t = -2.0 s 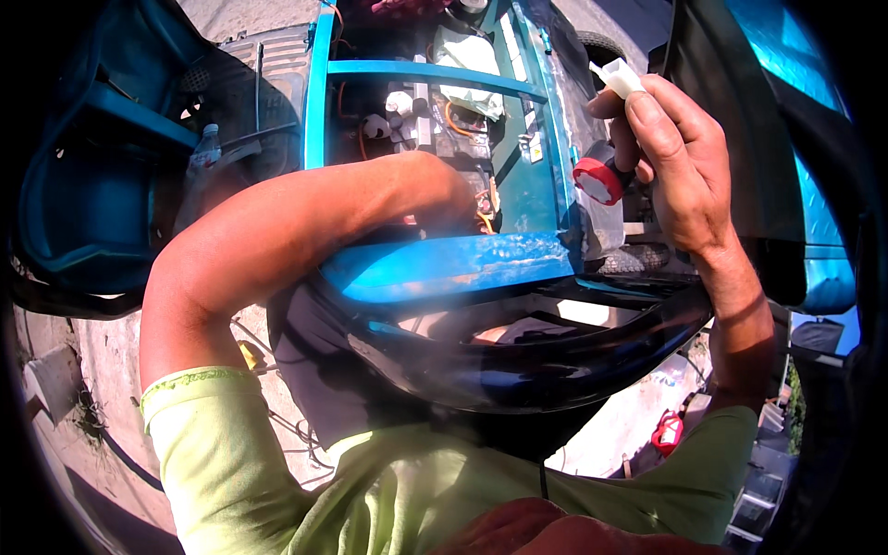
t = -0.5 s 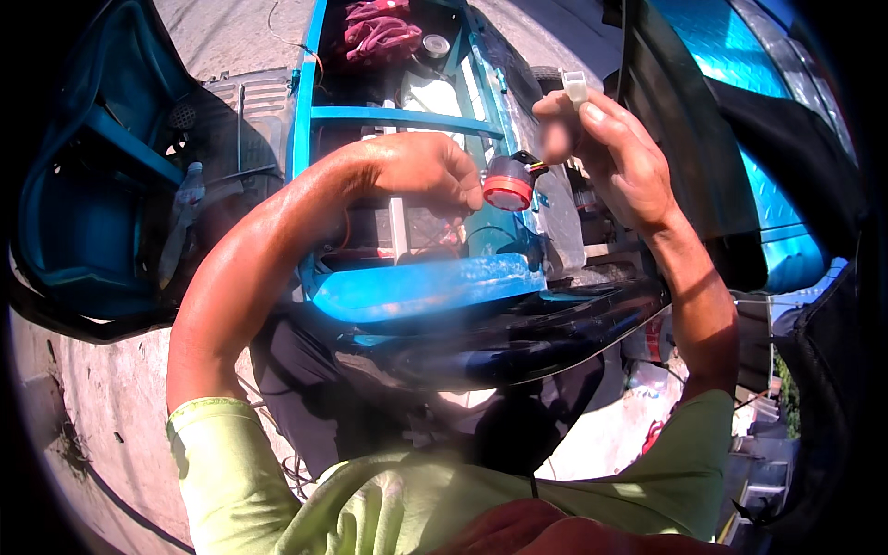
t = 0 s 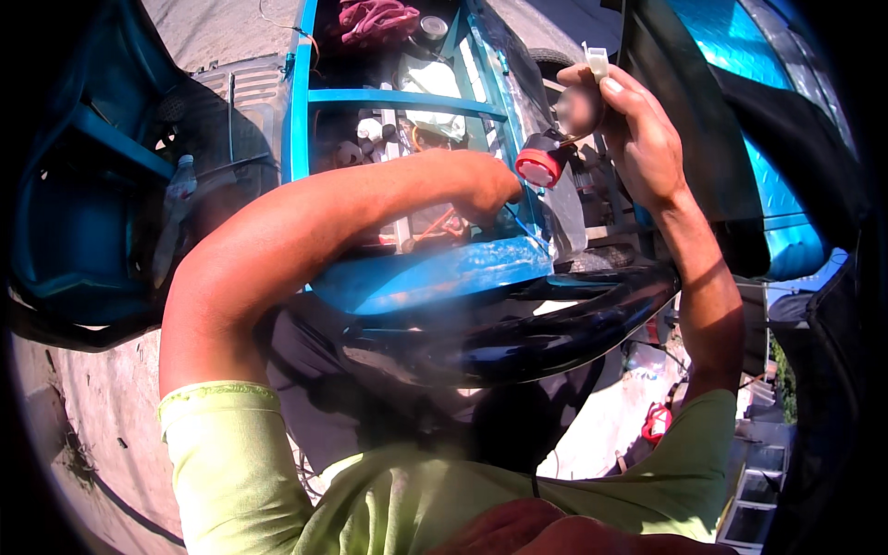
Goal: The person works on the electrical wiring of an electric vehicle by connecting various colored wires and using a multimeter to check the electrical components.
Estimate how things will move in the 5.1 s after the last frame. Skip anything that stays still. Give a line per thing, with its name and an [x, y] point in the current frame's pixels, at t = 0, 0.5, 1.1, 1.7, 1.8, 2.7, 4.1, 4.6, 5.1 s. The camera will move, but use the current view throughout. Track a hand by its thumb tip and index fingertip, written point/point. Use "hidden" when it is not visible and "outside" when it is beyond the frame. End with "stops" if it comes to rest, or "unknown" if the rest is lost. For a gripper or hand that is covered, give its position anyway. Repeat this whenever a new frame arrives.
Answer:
red and black switch with short leads and white connector: [542, 161] [502, 104] [525, 132] [527, 126] [528, 123] [479, 170] [519, 116] [482, 168] [533, 120]
blue wire: [519, 222] [495, 197] [476, 196] hidden hidden [517, 121] hidden [529, 120] [527, 123]
left hand: [485, 222]/[503, 206] [500, 182]/[480, 173] [510, 149]/[490, 152] [522, 139]/[492, 160] [527, 138]/[493, 160] [527, 137]/[499, 138] [498, 126]/[488, 126] [520, 136]/[504, 140] [522, 135]/[504, 135]
right hand: [610, 82]/[563, 78] [583, 50]/[547, 44] [550, 77]/[520, 88] [536, 80]/[516, 93] [537, 80]/[518, 95] [529, 91]/[526, 110] [552, 89]/[546, 103] [549, 91]/[543, 111] [543, 95]/[536, 115]

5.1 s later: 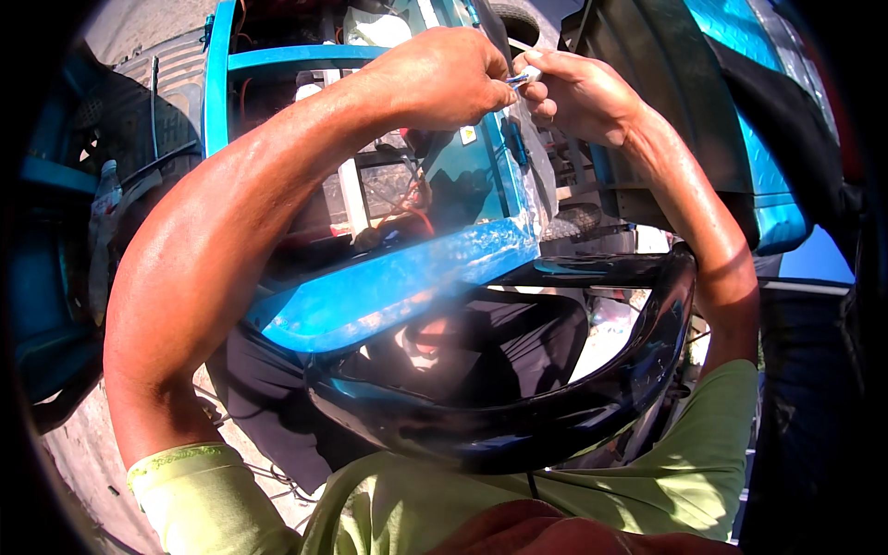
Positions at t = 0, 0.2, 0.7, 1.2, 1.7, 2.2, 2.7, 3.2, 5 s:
red and black switch with short leads and white connector: [519, 79] [520, 77] [418, 137] [424, 130] [412, 129] [509, 58] [419, 124] [422, 125] [494, 126]
blue wire: [513, 82] [512, 79] [502, 80] [499, 74] [496, 75] hidden hidden hidden [448, 125]
left hand: [509, 96]/[482, 96] [505, 94]/[481, 93] [499, 92]/[473, 92] [491, 77]/[471, 77] [490, 76]/[475, 86] [489, 66]/[469, 74] [490, 68]/[470, 77] [489, 63]/[470, 73] [510, 69]/[489, 74]
right hand: [531, 50]/[521, 73] [529, 49]/[519, 73] [525, 48]/[508, 68] [521, 56]/[500, 67] [518, 54]/[496, 66] [514, 62]/[498, 56] [508, 55]/[492, 55] [508, 55]/[492, 58] [512, 73]/[514, 76]

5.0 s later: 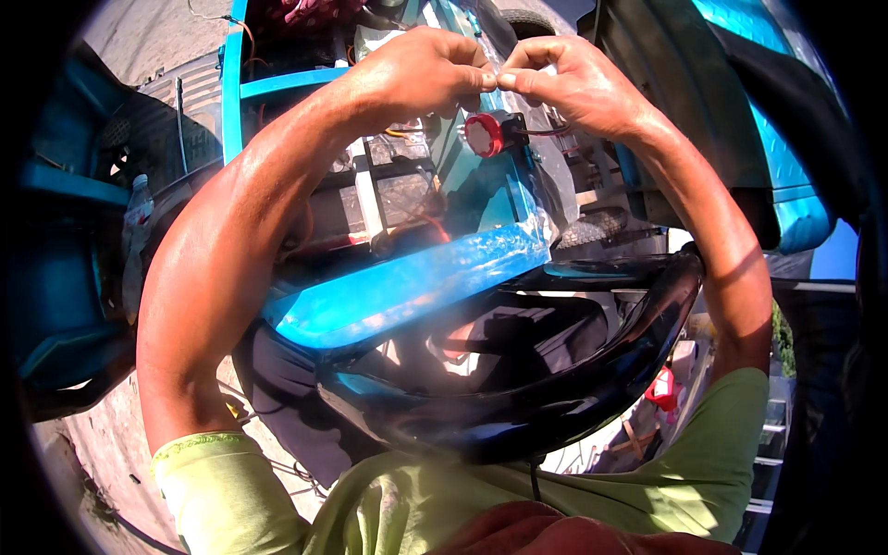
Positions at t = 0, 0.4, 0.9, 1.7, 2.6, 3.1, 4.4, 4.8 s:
red and black switch with short leads and white connector: [495, 133] [520, 148] [492, 154] [501, 162] [501, 176] [507, 153] [502, 176] [494, 162]
left hand: [504, 77]/[488, 83] [500, 85]/[484, 92] [492, 86]/[481, 85] [494, 86]/[481, 83] [496, 83]/[476, 87] [490, 86]/[474, 98] [497, 86]/[483, 95] [491, 79]/[483, 97]
right hand: [506, 81]/[513, 83] [514, 72]/[516, 94] [507, 86]/[511, 85] [509, 88]/[516, 86] [508, 84]/[508, 102] [525, 67]/[522, 73] [513, 84]/[510, 101] [514, 76]/[516, 70]

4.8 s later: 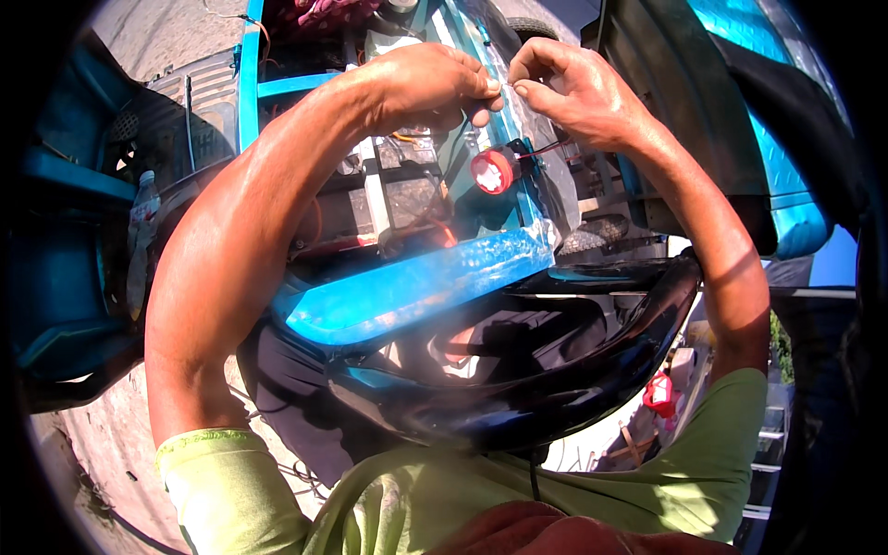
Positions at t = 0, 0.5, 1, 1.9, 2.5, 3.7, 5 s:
red and black switch with short leads and white connector: [499, 168] [514, 193] [496, 140] [489, 180] [440, 158] [489, 168] [402, 135]
blue wire: [458, 147] [458, 148] [454, 147] [445, 115] [443, 121] [433, 147] [449, 125]
left hand: [499, 88]/[490, 104] [506, 101]/[489, 108] [505, 94]/[488, 104] [467, 70]/[465, 58] [464, 87]/[459, 72] [508, 84]/[503, 80] [418, 23]/[420, 33]
right hand: [521, 85]/[522, 79] [518, 93]/[514, 107] [518, 84]/[521, 81] [470, 77]/[465, 85] [462, 45]/[445, 47] [463, 59]/[438, 60] [445, 68]/[439, 64]

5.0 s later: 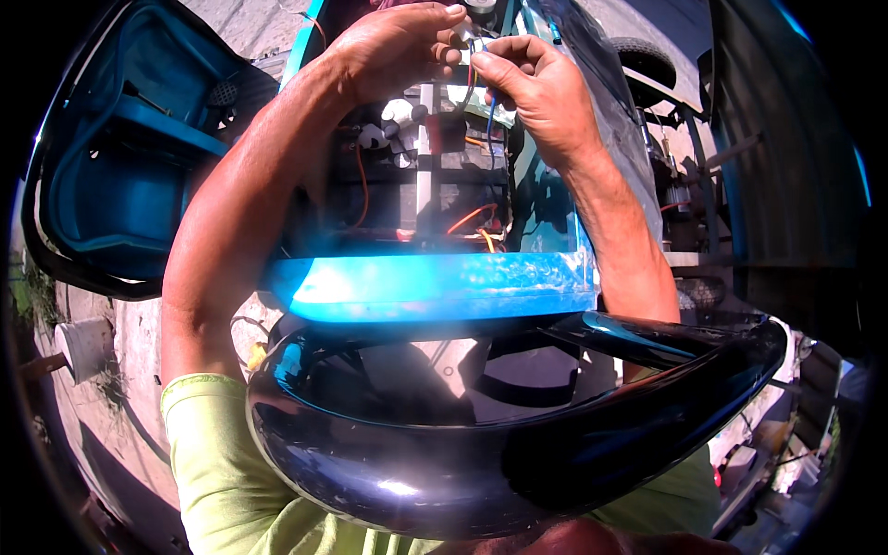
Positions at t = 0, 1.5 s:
right hand: [479, 57]/[483, 56] [475, 66]/[476, 72]

